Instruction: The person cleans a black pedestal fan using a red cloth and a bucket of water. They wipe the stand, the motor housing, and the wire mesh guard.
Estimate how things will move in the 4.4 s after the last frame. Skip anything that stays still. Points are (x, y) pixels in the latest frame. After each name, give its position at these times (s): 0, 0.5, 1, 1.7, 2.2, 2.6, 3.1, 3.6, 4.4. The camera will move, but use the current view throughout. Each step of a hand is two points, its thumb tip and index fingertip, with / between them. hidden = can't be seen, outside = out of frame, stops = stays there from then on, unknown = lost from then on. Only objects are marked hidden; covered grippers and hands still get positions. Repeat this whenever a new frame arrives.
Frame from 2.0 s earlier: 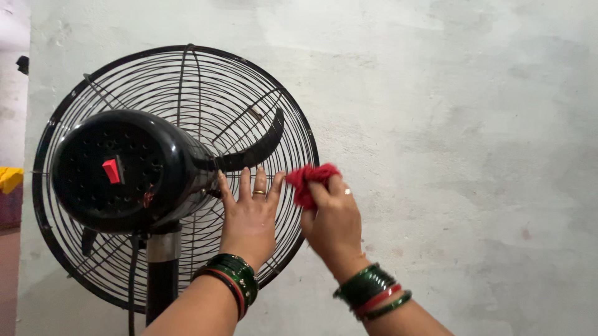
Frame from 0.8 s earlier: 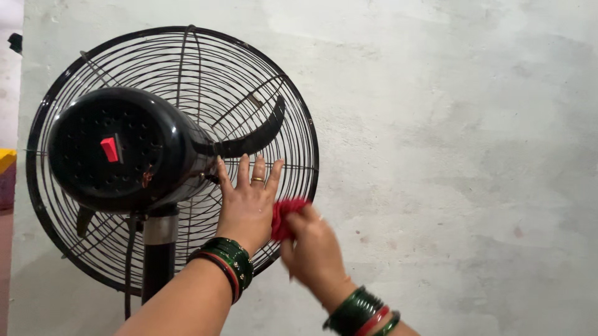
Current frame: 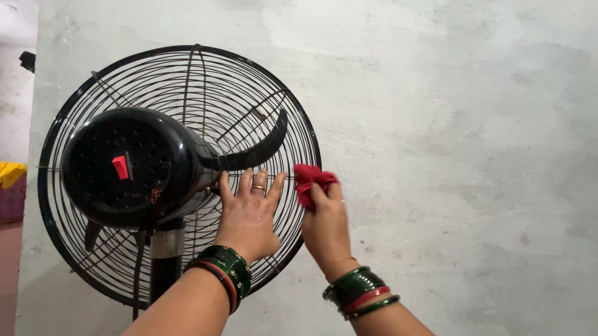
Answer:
red cloth: (313, 184) (294, 230) (296, 243) (298, 239) (272, 214) (290, 177) (259, 214) (250, 202) (228, 210)
left hand: (266, 234)/(280, 171) (271, 231)/(279, 171) (256, 223)/(279, 172) (263, 234)/(280, 193) (256, 277)/(232, 220) (266, 280)/(239, 203) (250, 268)/(242, 189) (255, 267)/(217, 204) (187, 244)/(137, 224)
right hand: (312, 207)/(310, 182) (298, 251)/(296, 232) (291, 262)/(290, 245) (297, 262)/(296, 244) (279, 238)/(272, 219) (294, 203)/(289, 178) (269, 235)/(264, 214) (259, 234)/(250, 208) (245, 230)/(235, 213)

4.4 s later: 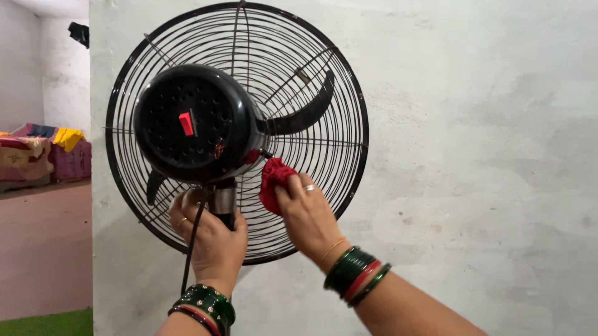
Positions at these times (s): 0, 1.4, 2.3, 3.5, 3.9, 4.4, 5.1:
red cloth: (275, 182) (264, 197) (257, 212) (253, 234) (274, 222) (299, 222) (293, 228)
left hand: (236, 213)/(193, 192) (249, 206)/(225, 210) (251, 203)/(221, 212) stops
right hand: (291, 202)/(282, 185) (272, 219)/(268, 199) (246, 243)/(243, 221) (251, 278)/(241, 247) (268, 259)/(273, 229) (281, 255)/(294, 226) (276, 263)/(290, 232)

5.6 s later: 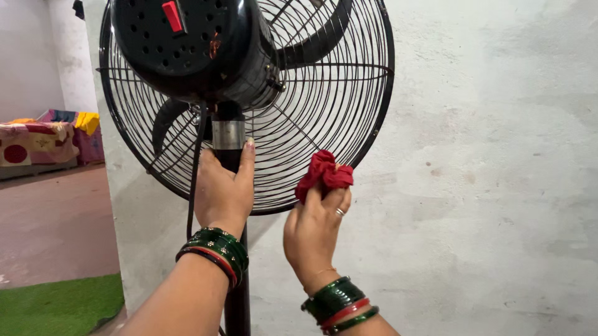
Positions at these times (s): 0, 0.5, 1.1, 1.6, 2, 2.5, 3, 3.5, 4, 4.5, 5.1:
red cloth: (323, 175) (302, 190) (306, 164) outside outside (251, 13) outside outside outside outside (267, 2)
left hand: (253, 145)/(227, 163) (251, 146)/(224, 162) (246, 150)/(221, 161) (165, 148)/(135, 157) (195, 67)/(213, 88) outside outside/(186, 10) outside/(193, 14) outside/(192, 11) outside/(199, 11) outside/(214, 18)
right hand: (296, 210)/(311, 183) (282, 225)/(295, 198) (284, 198)/(299, 165) (321, 6)/(328, 22) outside (244, 14)/outside (242, 5)/outside outside outside (246, 3)/outside (258, 16)/(246, 3)

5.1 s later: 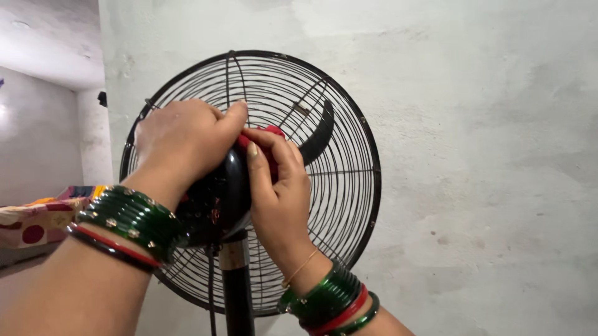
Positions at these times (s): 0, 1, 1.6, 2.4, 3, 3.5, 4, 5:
red cloth: (262, 138) (265, 148) (273, 164) (265, 178) (262, 164) (241, 118) (206, 115) hidden
left hand: (238, 103)/(221, 143) (240, 131)/(229, 128) (236, 132)/(227, 129) (234, 134)/(230, 133) (234, 133)/(230, 134) (222, 130)/(212, 124) (215, 129)/(187, 99) (217, 138)/(184, 119)
right hand: (256, 151)/(245, 140) (271, 151)/(259, 145) (269, 170)/(258, 158) (260, 194)/(259, 175) (261, 178)/(253, 163) (240, 134)/(229, 125) (215, 112)/(201, 116) (195, 144)/(195, 148)

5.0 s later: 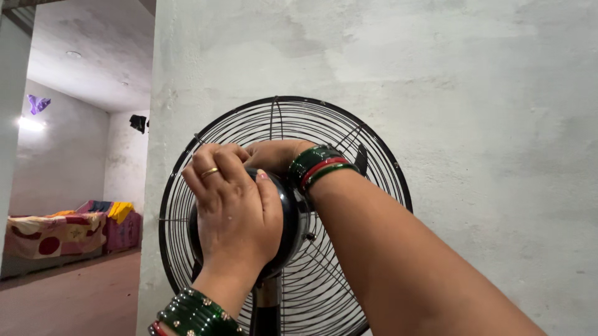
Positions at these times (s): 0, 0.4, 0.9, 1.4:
red cloth: hidden hidden (244, 159) (273, 168)
left hand: (261, 177)/(234, 158) (262, 176)/(227, 151) (258, 176)/(225, 171) (222, 172)/(227, 166)
right hand: (232, 177)/(230, 180) (229, 159)/(217, 167) (261, 155)/(247, 162) (280, 164)/(266, 166)

